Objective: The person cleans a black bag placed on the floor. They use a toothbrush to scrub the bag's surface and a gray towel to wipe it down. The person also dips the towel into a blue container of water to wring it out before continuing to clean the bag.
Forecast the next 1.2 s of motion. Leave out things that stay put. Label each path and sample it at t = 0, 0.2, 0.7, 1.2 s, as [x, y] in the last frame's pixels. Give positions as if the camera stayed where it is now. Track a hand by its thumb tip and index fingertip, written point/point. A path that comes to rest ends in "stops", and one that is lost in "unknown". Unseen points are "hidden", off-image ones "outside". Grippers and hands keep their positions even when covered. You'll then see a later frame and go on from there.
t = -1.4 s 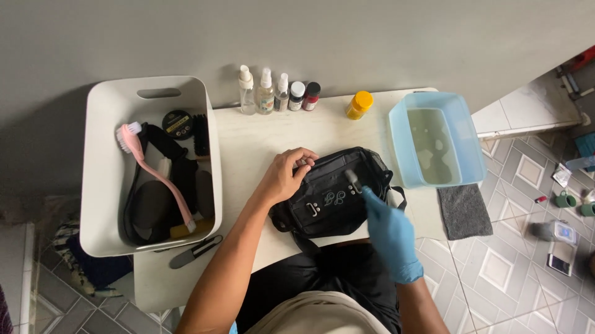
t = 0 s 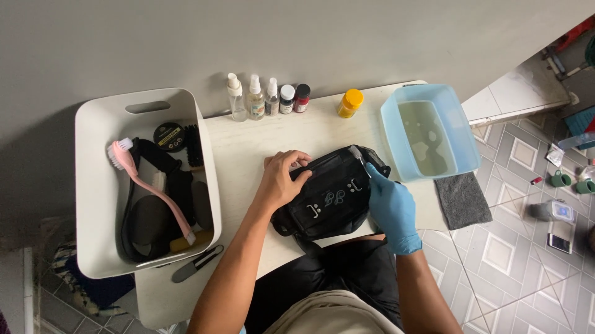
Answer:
black bag: [329, 195] [332, 192] [333, 191] [332, 174]
dark toothbrush: [362, 161] [334, 187] [316, 194] [342, 169]
left hand: [309, 175]/[309, 161] [308, 172]/[310, 165] [306, 169]/[312, 162] [300, 162]/[305, 157]
right hand: [364, 189]/[355, 173] [353, 200]/[344, 185] [343, 206]/[335, 190] [355, 195]/[345, 181]

